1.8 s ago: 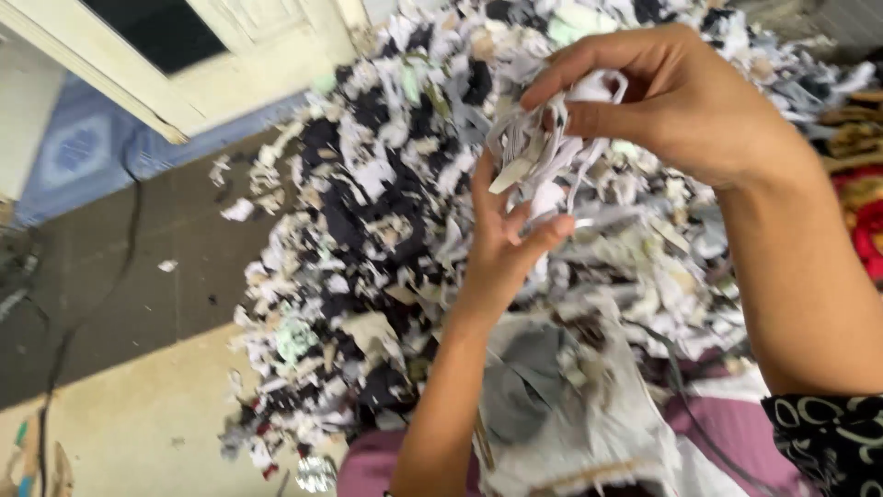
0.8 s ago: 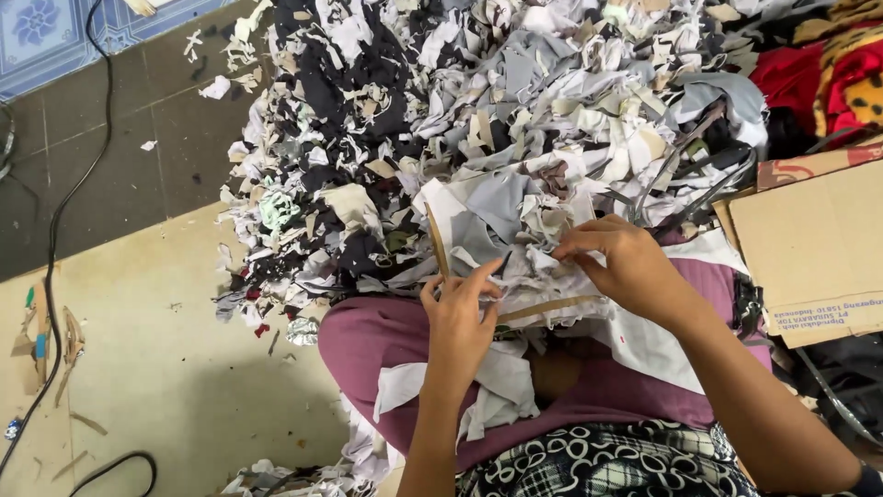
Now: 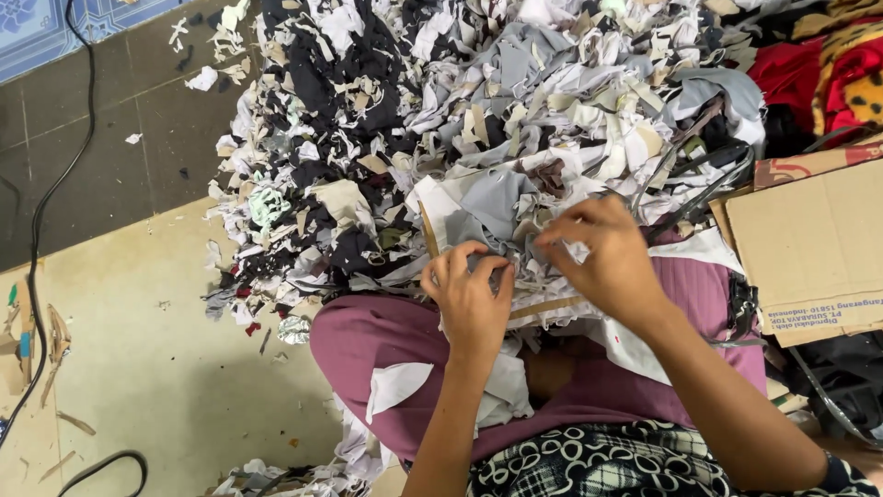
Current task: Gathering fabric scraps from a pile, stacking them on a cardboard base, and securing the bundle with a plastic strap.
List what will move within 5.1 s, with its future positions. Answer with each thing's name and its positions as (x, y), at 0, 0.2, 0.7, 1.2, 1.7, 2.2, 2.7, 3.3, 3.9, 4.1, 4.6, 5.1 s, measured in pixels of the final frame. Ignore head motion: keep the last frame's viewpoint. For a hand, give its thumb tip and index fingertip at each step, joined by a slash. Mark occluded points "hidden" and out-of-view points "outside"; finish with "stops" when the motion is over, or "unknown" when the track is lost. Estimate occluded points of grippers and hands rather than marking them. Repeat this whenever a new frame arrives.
bunch of thin white fabric strips: (535, 273) (526, 274) (539, 270) (541, 256) (549, 262) (534, 276) stops
small white fabric scrap: hidden hidden (501, 243) (483, 208) stops
white triangular fabric piece: hidden hidden hidden hidden hidden hidden (502, 389) (513, 351) (528, 385) (540, 389) (533, 383) (532, 354)
left hand: (512, 264)/(505, 269) (507, 255)/(506, 263) (485, 240)/(485, 248) (483, 198)/(476, 188) (477, 203)/(481, 194) (416, 289)/(425, 277) (452, 358)/(460, 360) (474, 354)/(540, 331) (510, 386)/(548, 327) (520, 382)/(551, 328) (532, 385)/(525, 309) (533, 367)/(550, 360)
right hand: (546, 250)/(540, 241) (523, 260)/(523, 252) (555, 214)/(556, 208) (534, 175)/(537, 166) (541, 182)/(535, 172) (589, 304)/(580, 290) (504, 368)/(498, 356) (562, 415)/(540, 401) (541, 391)/(531, 370) (551, 389)/(539, 374) (547, 374)/(542, 356) (565, 356)/(561, 346)

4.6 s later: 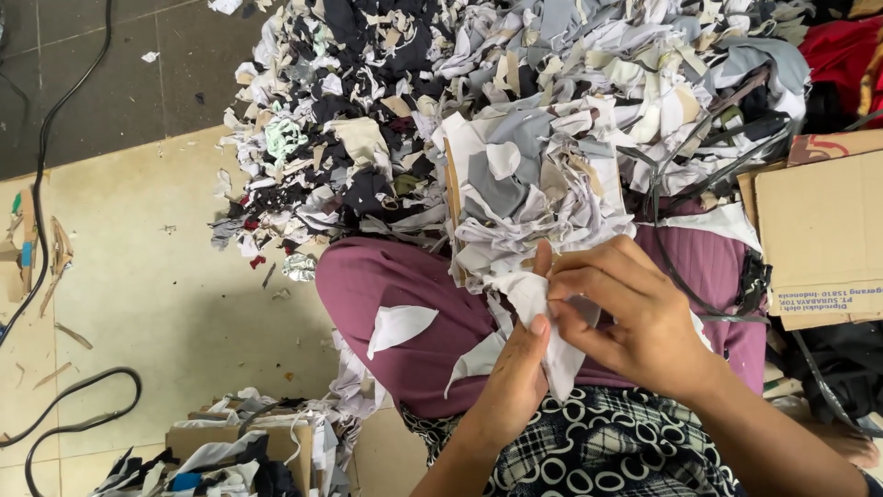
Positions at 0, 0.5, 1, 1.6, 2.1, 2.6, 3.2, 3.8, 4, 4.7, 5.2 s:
white triangular fabric piece: (545, 320) (546, 292) (554, 286) (579, 279) (594, 273) (614, 299) (627, 179) (599, 160) (623, 165) (642, 164) (614, 172)
left hand: (546, 317)/(543, 250) (546, 306)/(563, 302) (494, 291)/(530, 281) (553, 283)/(544, 252) (574, 286)/(557, 247) (570, 296)/(518, 255) (608, 106)/(560, 57) (556, 95)/(531, 52) (602, 108)/(583, 74) (624, 96)/(580, 43) (627, 83)/(592, 66)
right hand: (559, 314)/(557, 294) (579, 298)/(578, 286) (618, 284)/(599, 278) (603, 315)/(602, 282) (608, 303)/(610, 280) (611, 341)/(647, 334) (616, 255)/(625, 236) (603, 272)/(625, 256) (625, 256)/(644, 245) (654, 170)/(661, 154) (618, 171)/(624, 165)

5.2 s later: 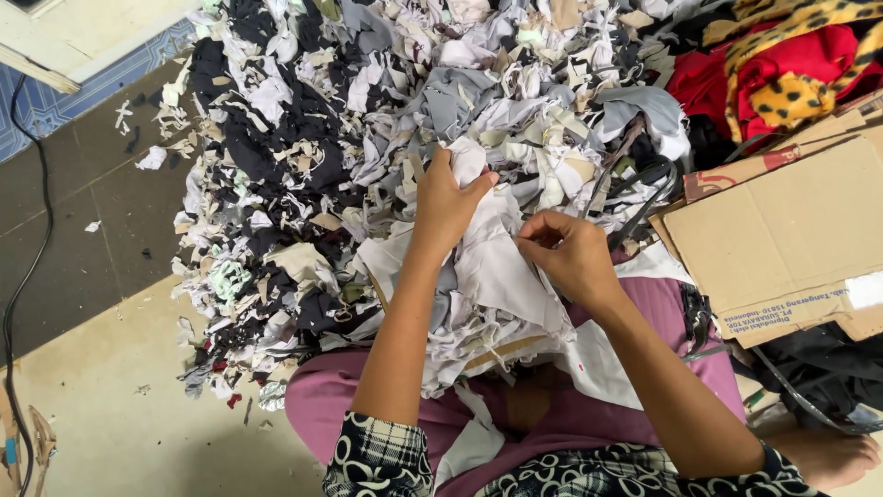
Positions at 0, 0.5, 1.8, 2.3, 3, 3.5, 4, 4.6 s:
white triangular fabric piece: (504, 265) (501, 265) (428, 309) stops
white triangular fabric piece: hidden hidden (423, 367) (457, 341) (438, 407) (449, 380) (436, 249) (420, 259)
white triangular fabric piece: hidden hidden hidden hidden (353, 403) (351, 398) (346, 264) (302, 307)
left hand: (498, 177)/(470, 164) (490, 165)/(469, 169) (412, 340)/(428, 332) (425, 370)/(420, 351) (402, 409)/(383, 385) (396, 395)/(382, 383) (364, 261)/(362, 263) (344, 295)/(325, 294)
right hand: (520, 247)/(523, 241) (508, 235)/(504, 226) (468, 326)/(461, 325) (496, 331)/(485, 323) (490, 382)/(495, 380) (547, 348)/(535, 346) (471, 209)/(471, 199) (464, 214)/(463, 195)

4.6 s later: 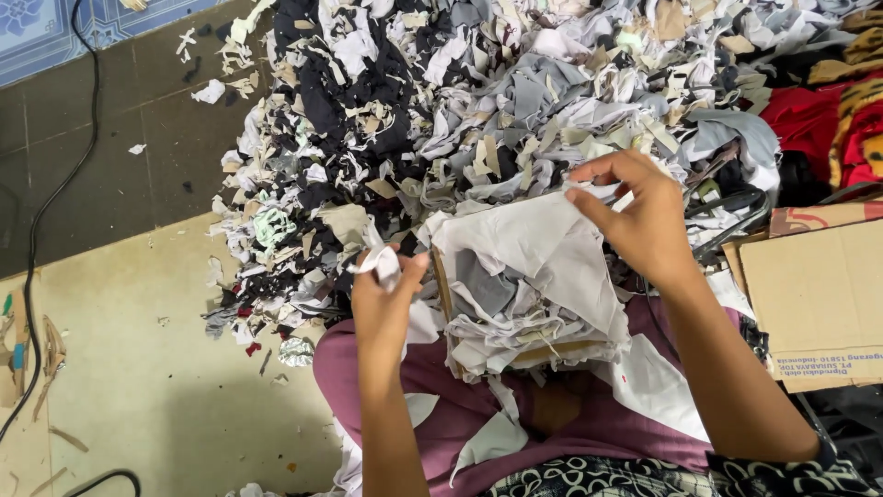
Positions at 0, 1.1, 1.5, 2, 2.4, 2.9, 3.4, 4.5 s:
white triangular fabric piece: (521, 235) (559, 242) stops
white triangular fabric piece: (379, 260) (503, 363) (526, 371) (466, 391) (485, 412) (516, 322) (479, 295) (485, 302)
left hand: (426, 256)/(400, 252) (472, 349)/(477, 339) (484, 376)/(458, 355) (494, 373)/(478, 354) (495, 401)/(488, 362) (514, 388)/(517, 373) (490, 357)/(487, 345) (486, 349)/(491, 350)
right hand: (568, 198)/(574, 178) (531, 301)/(523, 307) (537, 305)/(534, 304) (526, 380)/(494, 343) (514, 386)/(497, 371) (540, 225)/(533, 201) (460, 208)/(453, 204) (494, 361)/(490, 353)

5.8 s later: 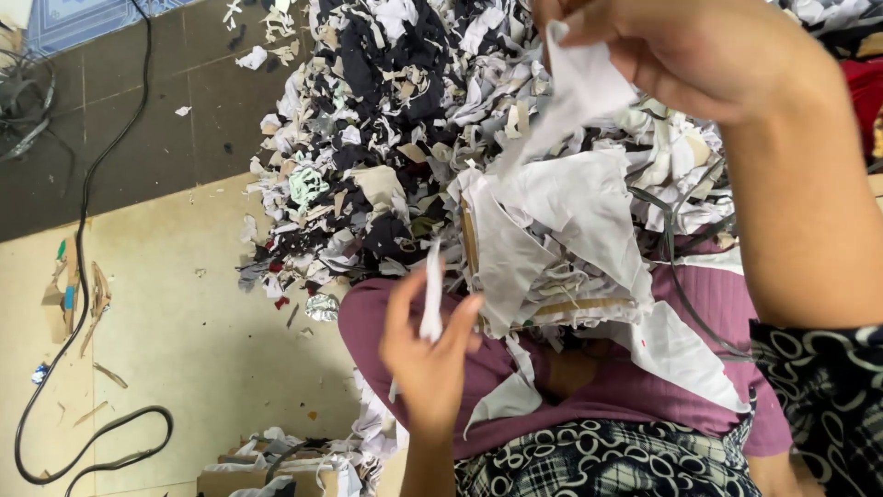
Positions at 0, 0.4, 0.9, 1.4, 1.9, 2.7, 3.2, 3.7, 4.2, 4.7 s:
white triangular fabric piece: (577, 90) (581, 196) (580, 265) stops
white triangular fabric piece: (432, 293) (459, 254) (423, 326) (497, 332) (463, 331) (529, 344) (611, 319) (565, 257) (556, 237) (534, 237)
left hand: (478, 302)/(431, 265) (481, 240)/(476, 220) (479, 319)/(489, 301) (529, 320)/(511, 281) (543, 339)/(549, 271) (561, 366)/(520, 262) (547, 359)/(544, 327) (523, 257)/(524, 225) (515, 229)/(526, 188) (484, 265)/(481, 243)
right hand: (581, 35)/(562, 23) (665, 118)/(644, 117) (655, 285)/(644, 274) (610, 293)/(605, 262) (518, 165)/(530, 171) (559, 359)/(536, 304) (661, 320)/(689, 310) (631, 254)/(646, 233) (614, 233)/(623, 215) (608, 271)/(597, 257)

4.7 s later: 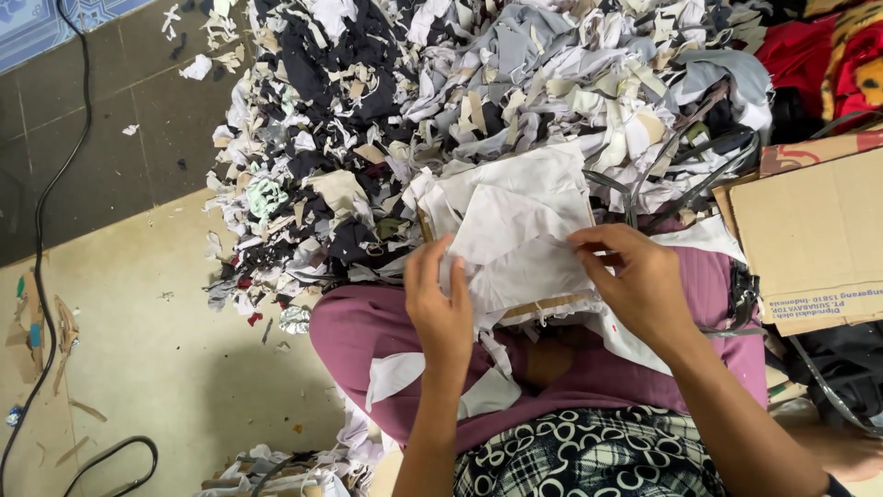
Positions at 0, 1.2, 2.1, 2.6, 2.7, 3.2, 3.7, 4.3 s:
square cardboard sheet with blue print: (811, 246) outside (507, 236) (519, 233) (533, 233) (543, 228) (553, 225) (557, 226)
black plastic strap: (632, 204) (632, 204) (632, 204) (632, 204) (632, 204) (679, 179) (668, 178) (597, 238)
left hand: (458, 257)/(453, 234) (812, 224)/(749, 178) (443, 274)/(431, 255) (533, 210)/(527, 169) (537, 212)/(529, 172) (510, 219)/(504, 178) (511, 221)/(506, 178) (517, 218)/(511, 174)
right hand: (586, 255)/(573, 241) outside (585, 226)/(596, 196) (551, 210)/(539, 174) (579, 211)/(577, 175) (677, 210)/(659, 204) (656, 225)/(653, 213) (583, 263)/(581, 258)

